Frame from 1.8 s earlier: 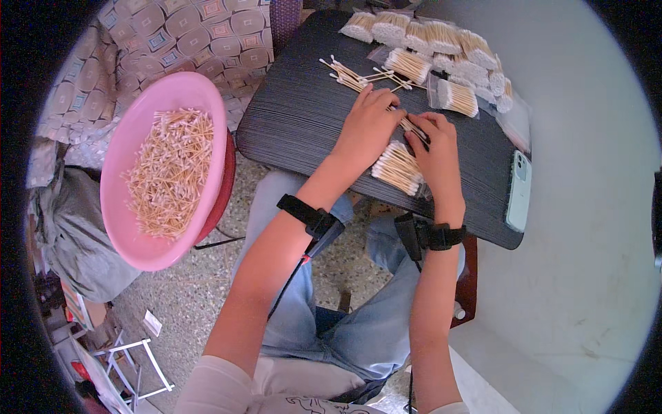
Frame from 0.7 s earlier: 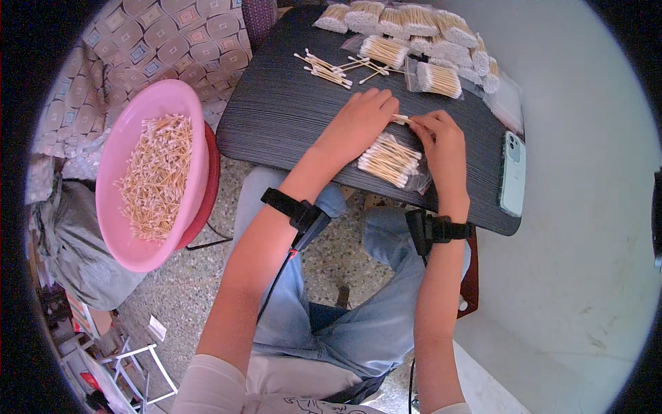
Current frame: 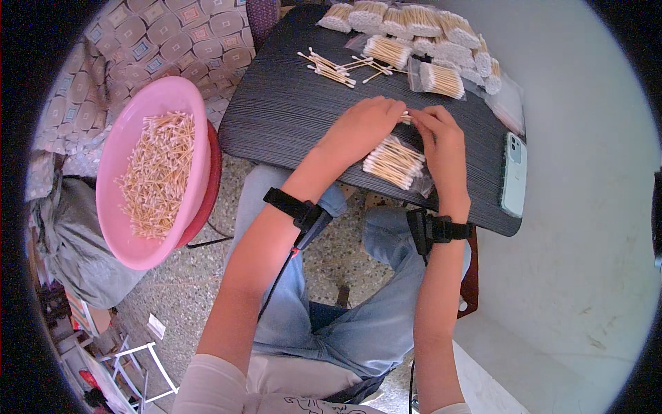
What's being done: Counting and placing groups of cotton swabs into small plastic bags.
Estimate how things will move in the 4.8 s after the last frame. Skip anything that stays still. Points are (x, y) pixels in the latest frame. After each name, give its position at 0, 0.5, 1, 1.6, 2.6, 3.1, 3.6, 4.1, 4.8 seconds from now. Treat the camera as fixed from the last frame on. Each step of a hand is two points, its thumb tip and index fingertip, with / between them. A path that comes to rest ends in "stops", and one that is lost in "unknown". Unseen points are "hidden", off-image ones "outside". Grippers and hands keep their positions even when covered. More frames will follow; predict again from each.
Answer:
clear zip bag of cotton swabs: (396, 164) (396, 164) (396, 164) (396, 164) (396, 164) (424, 154) (418, 154) (373, 130) (374, 129)
small bunch of cotton swabs: (404, 117) hidden hidden (413, 97) (461, 156) (450, 173) (434, 160) hidden hidden
left hand: (397, 123)/(393, 115) (400, 117)/(394, 112) (404, 89)/(366, 122) (421, 103)/(414, 113) (451, 182)/(433, 161) (421, 154)/(413, 152) (423, 158)/(413, 153) (421, 158)/(422, 138) (428, 162)/(423, 133)
right hand: (417, 125)/(413, 112) (405, 108)/(401, 82) (436, 97)/(435, 69) (451, 123)/(446, 107) (476, 166)/(470, 164) (464, 182)/(461, 182) (443, 164)/(441, 164) (425, 150)/(428, 142) (447, 141)/(442, 137)

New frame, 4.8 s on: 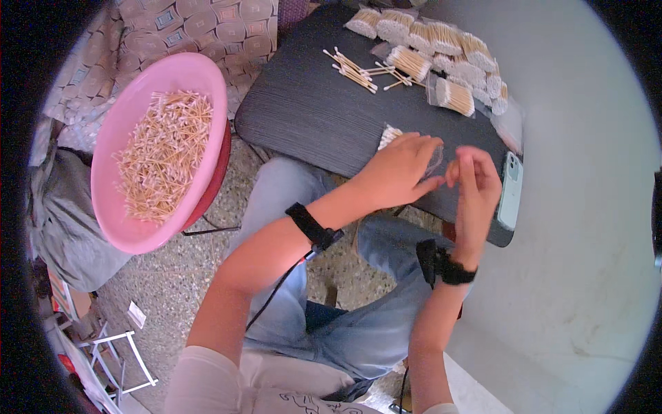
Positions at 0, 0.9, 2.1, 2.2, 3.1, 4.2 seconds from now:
clear zip bag of cotton swabs: (392, 138) (393, 143) (408, 138) stops
larger bunch of cotton swabs: (357, 71) (357, 71) (376, 76) (382, 77) (361, 75) (365, 78)
left hand: (439, 174)/(436, 147) (437, 180)/(439, 161) (385, 110)/(384, 77) (378, 107)/(379, 74) (348, 86)/(342, 54) (350, 85)/(356, 67)
right hand: (461, 157)/(455, 153) (309, 388)/(296, 377) (425, 92)/(425, 91) (425, 91)/(424, 90) (363, 94)/(370, 58) (373, 97)/(380, 77)

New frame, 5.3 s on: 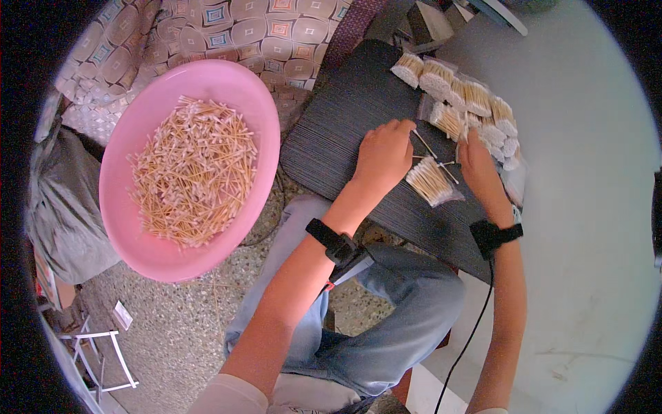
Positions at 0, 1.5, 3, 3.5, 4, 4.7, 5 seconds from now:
clear zip bag of cotton swabs: (431, 181) (422, 189) (402, 165) stops
larger bunch of cotton swabs: (425, 148) (443, 186) (464, 207) (469, 211) (462, 208) (457, 212) (455, 212)
left hand: (406, 139)/(411, 128) (429, 199)/(429, 182) (439, 206)/(459, 190) (452, 207)/(470, 190) (439, 201)/(462, 187) (456, 217)/(468, 193) (448, 210)/(463, 191)
right hand: (460, 144)/(466, 138) (453, 186)/(450, 177) (459, 218)/(471, 195) (462, 225)/(478, 205) (465, 224)/(473, 204) (460, 219)/(461, 193) (458, 218)/(465, 193)

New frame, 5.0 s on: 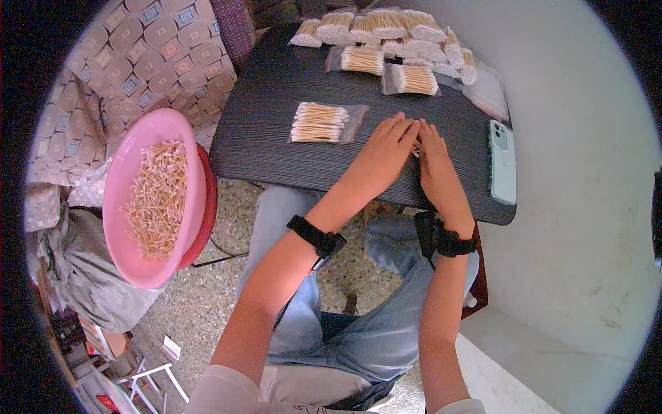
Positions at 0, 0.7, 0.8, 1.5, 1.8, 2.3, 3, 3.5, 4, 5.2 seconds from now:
larger bunch of cotton swabs: (417, 149) (421, 149) (422, 148) (418, 146) (418, 145) (419, 146) (415, 150) (415, 151) (429, 142) (407, 162)
left hand: (408, 150)/(416, 122) (406, 152)/(419, 135) (406, 152)/(420, 135) (405, 151)/(414, 136) (405, 140)/(408, 119) (409, 152)/(416, 132) (401, 156)/(401, 142) (408, 160)/(401, 147) (418, 153)/(410, 137) (418, 171)/(415, 160)
right hand: (425, 155)/(420, 125) (428, 158)/(421, 127) (428, 156)/(421, 124) (423, 153)/(422, 130) (423, 154)/(421, 129) (419, 147)/(418, 115) (416, 155)/(419, 144) (419, 155)/(420, 146) (424, 134)/(425, 130) (399, 113)/(394, 101)

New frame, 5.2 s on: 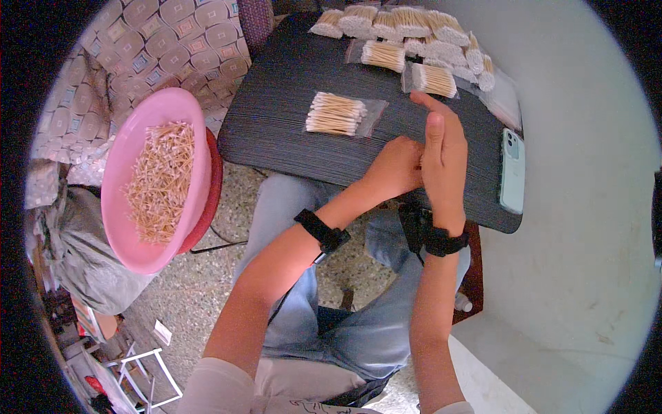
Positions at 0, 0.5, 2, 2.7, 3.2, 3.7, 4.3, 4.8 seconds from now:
clear zip bag of cotton swabs: (339, 115) (339, 115) (355, 115) (331, 110) (327, 111) (329, 111) (325, 110) (357, 110)
larger bunch of cotton swabs: (420, 162) (416, 139) (404, 124) (374, 121) (375, 122) (376, 123) hidden hidden
left hand: (429, 172)/(426, 161) (440, 153)/(423, 99) (364, 122)/(350, 114) (353, 107)/(348, 104) (372, 123)/(371, 117) (367, 121)/(365, 111) (367, 113)/(367, 104) (350, 112)/(351, 88)
right hand: (420, 113)/(414, 100) (424, 124)/(421, 121) (419, 126)/(414, 139) (385, 122)/(385, 134) (371, 126)/(376, 129) (374, 129)/(388, 111) (373, 125)/(374, 119) (370, 129)/(372, 116)

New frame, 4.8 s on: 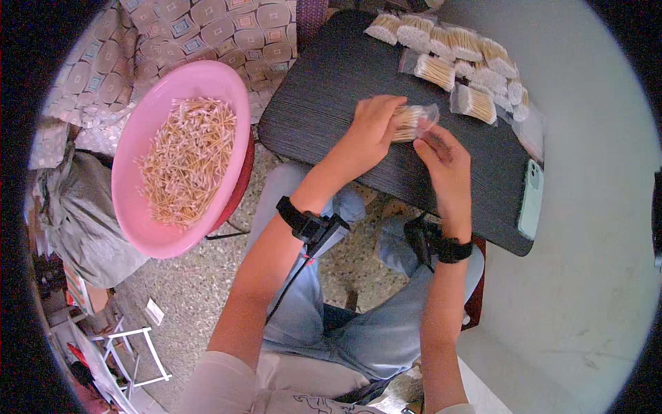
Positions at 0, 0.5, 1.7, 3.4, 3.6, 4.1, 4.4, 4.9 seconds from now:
clear zip bag of cotton swabs: (408, 122) (439, 150) (438, 148) (441, 177) (440, 179) (442, 179) (448, 172) (449, 169)
left hand: (399, 122)/(404, 98) (446, 158)/(448, 129) (446, 123)/(462, 127) (457, 164)/(459, 157) (456, 167)/(458, 159) (459, 166)/(461, 160) (460, 159)/(463, 147) (460, 161)/(465, 143)
right hand: (416, 143)/(419, 130) (461, 141)/(463, 129) (453, 137)/(449, 130) (469, 174)/(463, 167) (466, 179)/(463, 171) (467, 177)/(465, 173) (479, 161)/(472, 161) (479, 162)/(473, 161)

